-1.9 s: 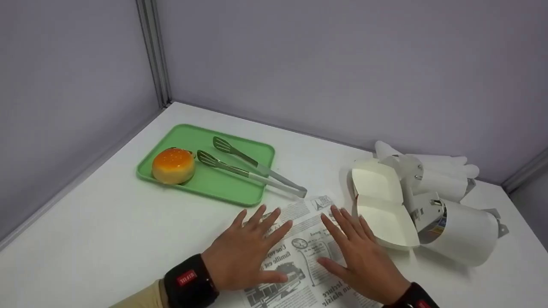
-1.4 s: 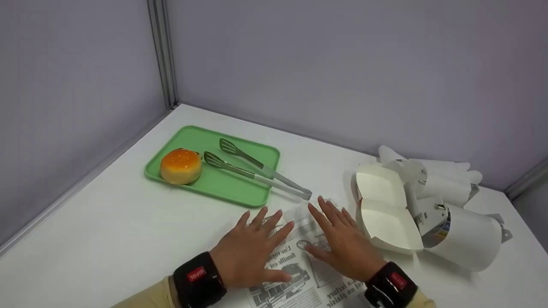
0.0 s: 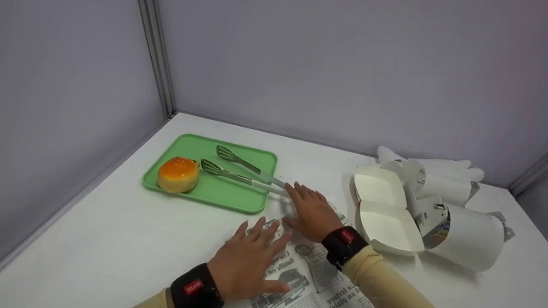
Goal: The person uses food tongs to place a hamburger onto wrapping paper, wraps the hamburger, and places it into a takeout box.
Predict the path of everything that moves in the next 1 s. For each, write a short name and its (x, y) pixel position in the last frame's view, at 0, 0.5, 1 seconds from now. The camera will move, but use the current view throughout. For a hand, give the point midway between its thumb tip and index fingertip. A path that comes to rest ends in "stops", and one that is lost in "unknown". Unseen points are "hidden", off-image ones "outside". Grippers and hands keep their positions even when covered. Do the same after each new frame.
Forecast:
right hand: (285, 200) (286, 190) (282, 188)

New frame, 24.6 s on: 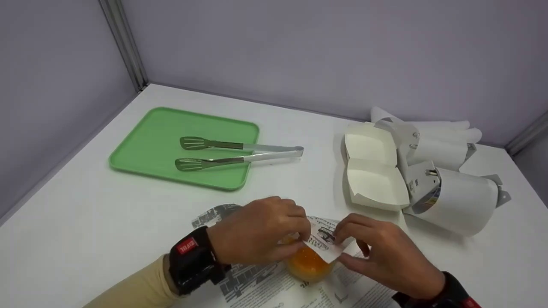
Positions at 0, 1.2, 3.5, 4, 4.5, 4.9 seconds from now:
newsprint-patterned wrapping paper: (300, 282) (303, 281) (315, 272) stops
left hand: (303, 241) (309, 256) (311, 257) (311, 257) (302, 254) (307, 259)
right hand: (335, 251) (312, 257) unknown

